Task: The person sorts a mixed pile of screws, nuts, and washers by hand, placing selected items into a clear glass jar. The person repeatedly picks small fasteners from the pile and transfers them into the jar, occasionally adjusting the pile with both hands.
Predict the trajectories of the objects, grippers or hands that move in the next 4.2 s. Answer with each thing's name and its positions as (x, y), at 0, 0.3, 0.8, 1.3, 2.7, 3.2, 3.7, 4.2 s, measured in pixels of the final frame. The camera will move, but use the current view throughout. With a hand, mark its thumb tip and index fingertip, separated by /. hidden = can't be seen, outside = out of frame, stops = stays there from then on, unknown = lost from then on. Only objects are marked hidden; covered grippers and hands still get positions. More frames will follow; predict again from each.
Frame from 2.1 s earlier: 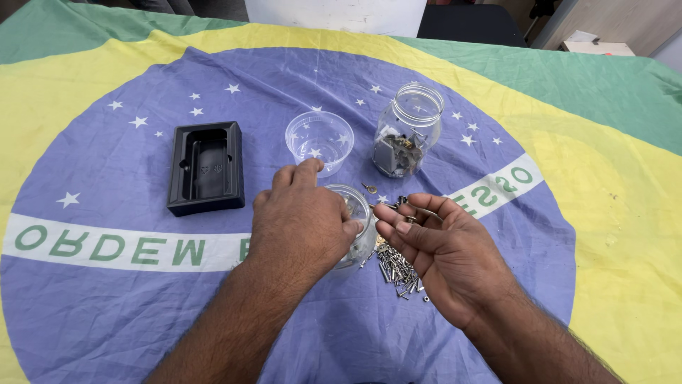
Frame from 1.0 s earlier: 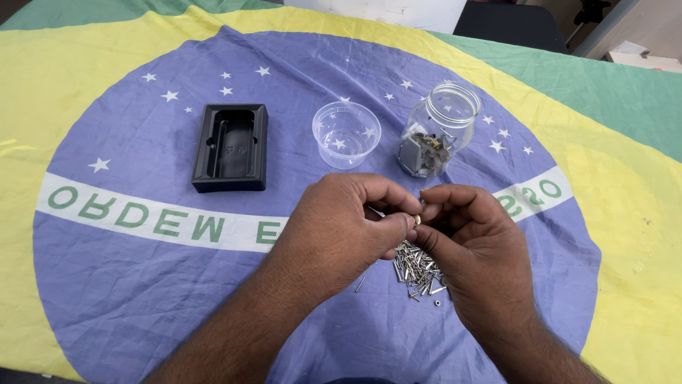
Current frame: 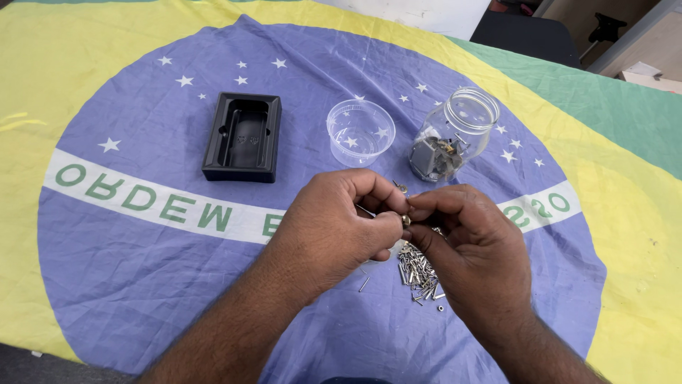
dark metal screw: (410, 212) (412, 206) (454, 227) (504, 235) hidden hidden hidden hidden
left hand: (400, 225)/(407, 212) (398, 218)/(407, 205) (364, 208)/(365, 205) (377, 210)/(388, 204) (374, 201)/(390, 194) (445, 279)/(465, 282) (450, 274)/(471, 277) (434, 237)/(454, 239)
right hand: (409, 231)/(415, 206) (411, 231)/(418, 201) (458, 233)/(455, 225) (507, 241)/(507, 237) (470, 236)/(462, 225) (467, 239)/(462, 219) (474, 238)/(469, 222) (489, 221)/(490, 212)

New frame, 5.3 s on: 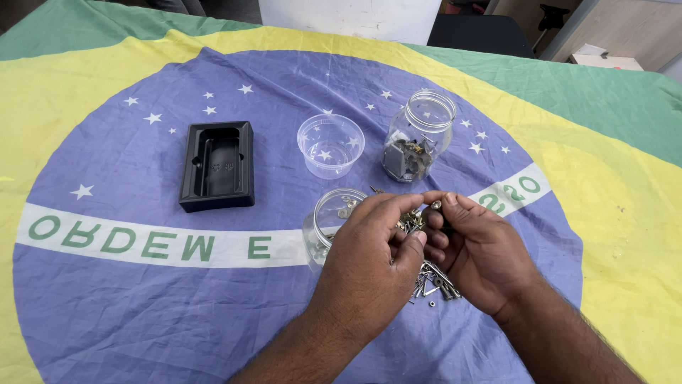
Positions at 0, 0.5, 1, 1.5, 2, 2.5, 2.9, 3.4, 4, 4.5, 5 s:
handful of screws with washers: (435, 211) (438, 223) (442, 236) (440, 239) (434, 236) (428, 232) (427, 230) (439, 223) (438, 223) (437, 227) (428, 243)
left hand: (422, 240)/(428, 205) (438, 249)/(445, 218) (425, 218)/(423, 208) (420, 224)/(432, 215) (415, 220)/(413, 215) (351, 229)/(346, 233) (367, 222)/(363, 226) (405, 231)/(403, 222) (396, 229)/(401, 222) (397, 235)/(405, 232) (375, 222)/(380, 209)
right hand: (451, 195)/(428, 201) (451, 217)/(433, 256) (446, 202)/(424, 218) (441, 206)/(425, 218) (433, 202)/(414, 212) (427, 217)/(407, 205) (421, 219)/(405, 212) (420, 219)/(415, 214) (422, 213)/(415, 214) (418, 220)/(415, 223) (428, 206)/(406, 209)

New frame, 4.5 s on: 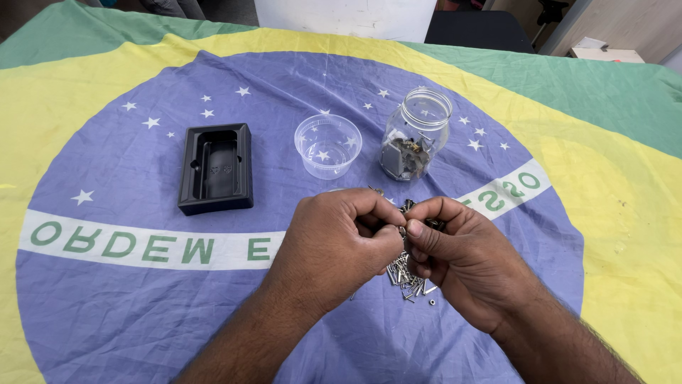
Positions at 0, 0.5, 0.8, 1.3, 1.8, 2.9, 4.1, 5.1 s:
handful of screws with washers: (433, 226) (424, 242) (425, 245) (426, 246) (420, 242) (433, 233) (432, 231) (430, 241)
left hand: (392, 236)/(400, 232) (369, 223)/(375, 209) (347, 226)/(346, 220) (349, 234)/(344, 232) (352, 232)/(347, 223) (400, 232)/(401, 224) (398, 233)/(399, 225) (363, 231)/(362, 217)
right hand: (414, 220)/(411, 223) (423, 206)/(401, 209) (422, 211)/(403, 214) (420, 213)/(404, 216) (421, 221)/(401, 213) (408, 236)/(413, 225) (408, 230)/(406, 225) (412, 229)/(403, 225)

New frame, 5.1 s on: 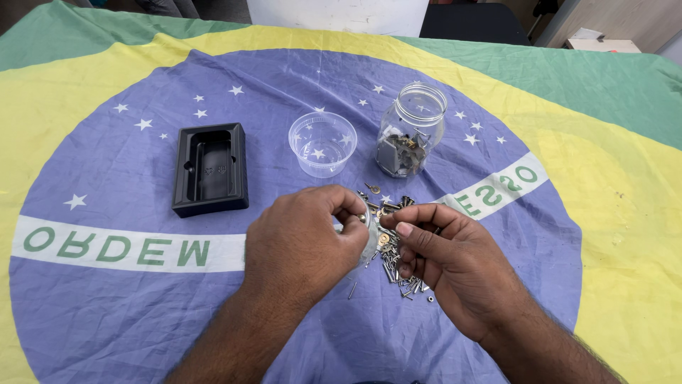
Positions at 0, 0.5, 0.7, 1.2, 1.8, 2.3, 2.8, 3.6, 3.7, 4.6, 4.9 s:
handful of screws with washers: (424, 237) (423, 249) (419, 246) (428, 233) (427, 228) (413, 230) (416, 242) (411, 241) (409, 239) (409, 244) (414, 231)
left hand: (355, 229)/(355, 215) (335, 229)/(338, 226) (337, 227)/(339, 225) (336, 228)/(340, 223) (354, 222)/(362, 214) (404, 241)/(397, 227) (401, 236)/(395, 232) (395, 235)/(397, 226) (395, 231)/(397, 222) (356, 221)/(356, 206) (336, 228)/(335, 225)
right hand: (405, 225)/(396, 221) (413, 223)/(402, 224) (416, 228)/(401, 222) (407, 233)/(407, 225) (412, 228)/(412, 217) (421, 213)/(417, 217) (416, 211)/(406, 217) (416, 212)/(407, 219) (416, 215)/(408, 217) (406, 219)/(391, 221) (414, 231)/(392, 214)

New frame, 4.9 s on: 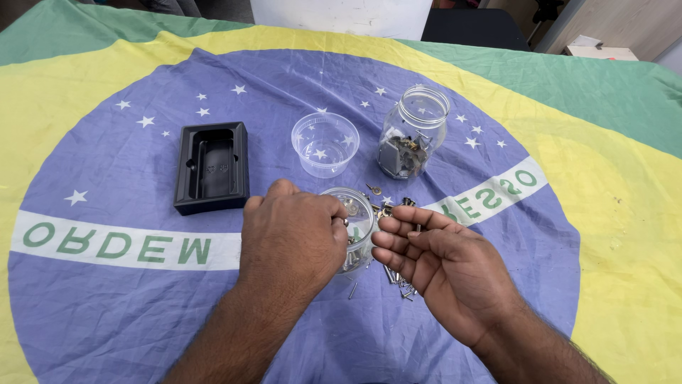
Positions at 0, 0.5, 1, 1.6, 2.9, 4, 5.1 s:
handful of screws with washers: (417, 231) (411, 245) (412, 225) (416, 237) (414, 235) (419, 254) (425, 252)
left hand: (340, 228)/(338, 224) (348, 233)/(351, 228) (360, 219)/(365, 208) (410, 235)/(407, 217) (404, 238)/(401, 222) (344, 214)/(348, 202) (355, 228)/(343, 226)
right hand: (417, 231)/(395, 214) (418, 223)/(401, 211) (414, 220)/(403, 219) (428, 206)/(411, 211) (422, 214)/(412, 227) (416, 216)/(398, 215) (428, 215)/(412, 213)

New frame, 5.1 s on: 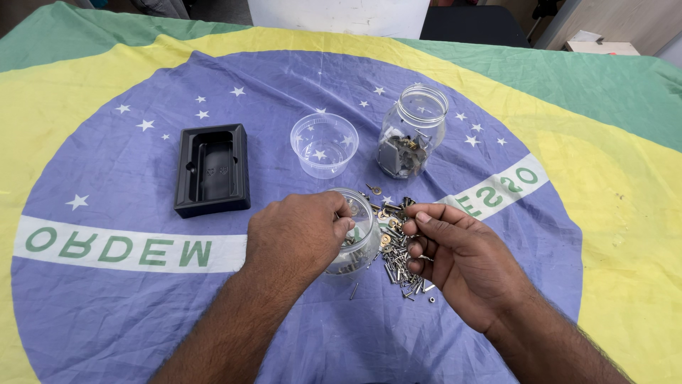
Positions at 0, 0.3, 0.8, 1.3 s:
right hand: (424, 215)/(409, 214) (433, 212)/(420, 212) (457, 208)/(453, 196) (419, 230)/(410, 212)

